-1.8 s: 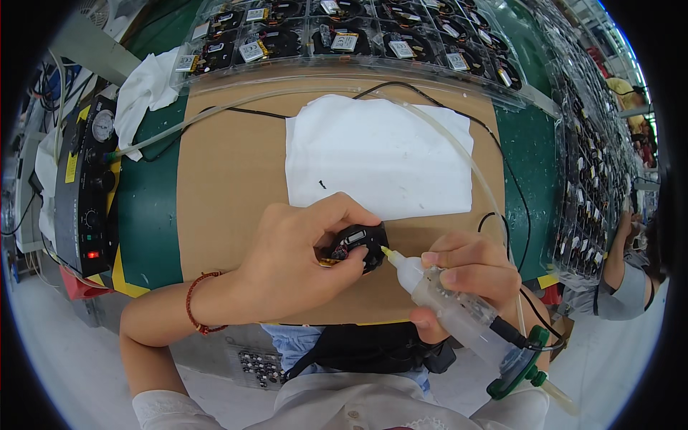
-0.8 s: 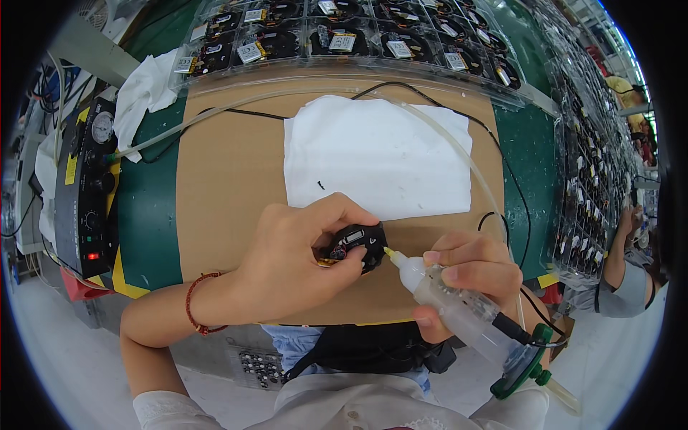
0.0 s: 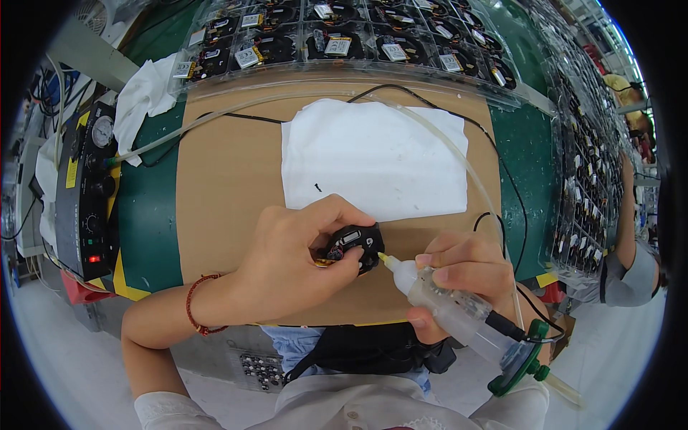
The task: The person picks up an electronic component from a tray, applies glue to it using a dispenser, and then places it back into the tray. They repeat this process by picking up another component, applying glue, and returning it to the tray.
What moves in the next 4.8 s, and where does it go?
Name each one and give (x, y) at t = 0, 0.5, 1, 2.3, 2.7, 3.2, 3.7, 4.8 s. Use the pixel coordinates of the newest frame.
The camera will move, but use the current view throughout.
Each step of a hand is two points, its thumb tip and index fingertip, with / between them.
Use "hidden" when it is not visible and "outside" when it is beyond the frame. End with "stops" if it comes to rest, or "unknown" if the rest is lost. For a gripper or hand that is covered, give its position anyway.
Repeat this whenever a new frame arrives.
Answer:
glue dispenser syringe: (456, 313) (509, 231) (464, 206) (461, 198) (470, 210) (528, 252) (476, 300) (424, 333)
round black electronic component: (354, 248) (369, 239) outside hidden outside stops
round black electronic component: hidden hidden outside outside (395, 273) (376, 246) stops
left hand: (356, 252)/(360, 228) (359, 277)/(376, 204) (228, 11)/outside outside (377, 263)/(409, 209) (368, 282)/(381, 216) (370, 276)/(372, 220) (368, 271)/(373, 218)
right hand: (403, 312)/(445, 272) (450, 213)/(496, 178) (418, 199)/(452, 173) (413, 192)/(447, 165) (414, 198)/(448, 170) (492, 261)/(520, 207) (413, 313)/(469, 257) (374, 330)/(416, 318)

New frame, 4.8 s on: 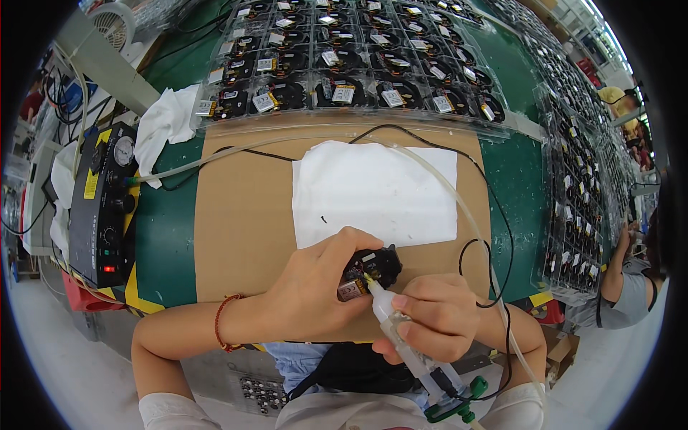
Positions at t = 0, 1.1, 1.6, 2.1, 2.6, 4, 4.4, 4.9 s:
glue dispenser syringe: (414, 344) (436, 328) (408, 342) (409, 343) (423, 343) (455, 315) (460, 306) (468, 301)
right hand: (371, 343)/(406, 329) (389, 335)/(426, 300) (372, 334)/(399, 331) (374, 334)/(398, 333) (380, 333)/(407, 323) (399, 322)/(444, 279) (405, 320)/(449, 269) (414, 318)/(452, 263)

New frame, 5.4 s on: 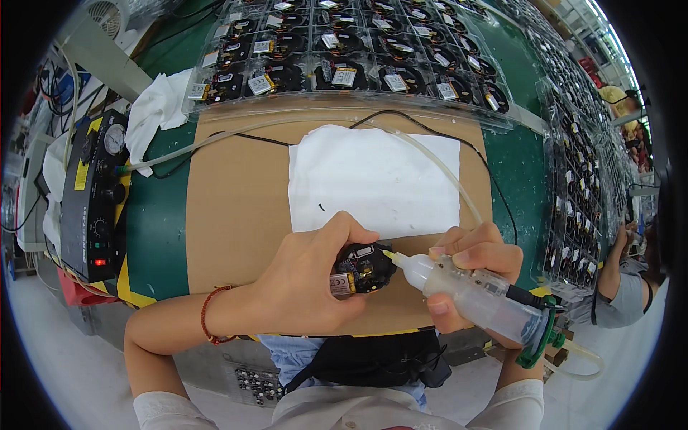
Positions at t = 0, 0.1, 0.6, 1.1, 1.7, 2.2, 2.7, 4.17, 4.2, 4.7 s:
glue dispenser syringe: (472, 295) (472, 295) (472, 295) (470, 293) (464, 295) (465, 295) (471, 293) (445, 325) stops
round black electronic component: (363, 269) (363, 269) (364, 271) (363, 273) (364, 274) (364, 273) (364, 273) (359, 250) stops
left hand: (363, 291)/(365, 239) (361, 293)/(365, 240) (356, 293)/(368, 242) (353, 293)/(371, 247) (352, 294)/(371, 248) (359, 293)/(373, 245) (360, 293)/(370, 244) (357, 256)/(353, 229) (357, 256)/(353, 229) (350, 256)/(352, 229)
right hand: (415, 311)/(455, 258) (413, 311)/(457, 257) (414, 313)/(457, 257) (411, 311)/(456, 252) (405, 314)/(450, 254) (406, 312)/(451, 254) (415, 311)/(459, 252) (395, 324)/(428, 289) stops

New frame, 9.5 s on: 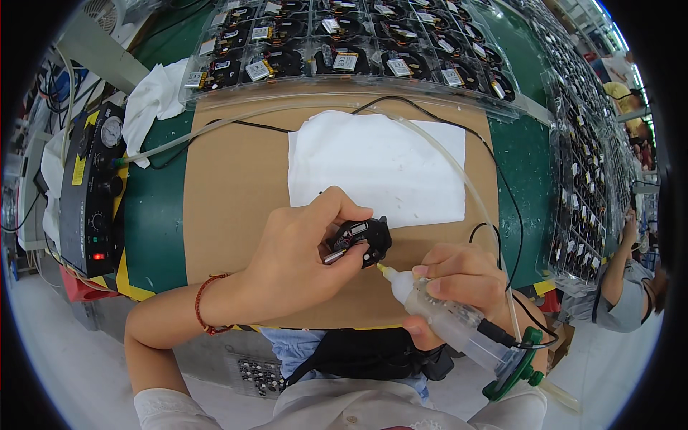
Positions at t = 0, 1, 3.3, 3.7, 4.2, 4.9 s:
glue dispenser syringe: (448, 321) (454, 309) (459, 305) (480, 293) (485, 228) (465, 230)
round black electronic component: hidden (359, 245) (358, 245) (352, 242) (259, 23) outside
right hand: (399, 320)/(430, 285) (401, 307)/(448, 268) (404, 297)/(451, 261) (424, 286)/(478, 243) (437, 215)/(473, 187) (414, 223)/(452, 192)

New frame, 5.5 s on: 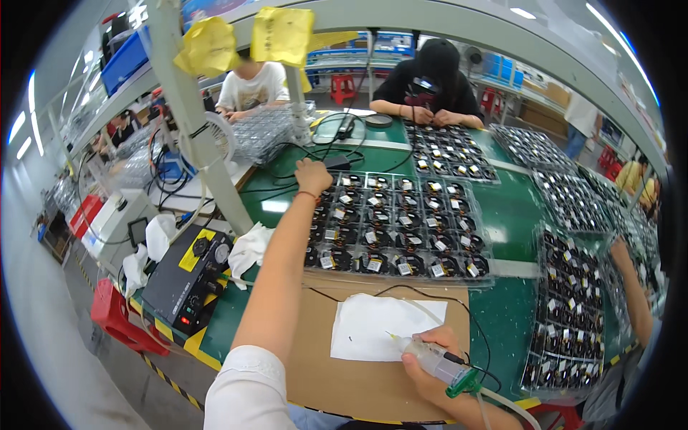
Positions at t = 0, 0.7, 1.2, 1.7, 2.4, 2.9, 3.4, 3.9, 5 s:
glue dispenser syringe: (436, 363) (453, 342) (454, 343) (456, 340) (414, 398) (404, 407) (400, 409) (398, 409) (392, 411)
round black electronic component: (327, 178) (305, 215) (369, 378) (388, 381) (379, 383) stops
left hand: (326, 176)/(319, 171) (326, 207)/(323, 202) (370, 365)/(378, 358) (376, 401)/(398, 371) (368, 390)/(377, 364) (372, 392)/(383, 364) (372, 392)/(381, 363) (371, 392)/(376, 363) (375, 393)/(375, 363)
right hand: (403, 359)/(424, 339) (426, 338)/(442, 324) (432, 334)/(445, 322) (427, 334)/(452, 315) (384, 405)/(406, 375) (376, 409)/(394, 386) (373, 417)/(397, 391) (374, 412)/(394, 394) (371, 408)/(389, 399)

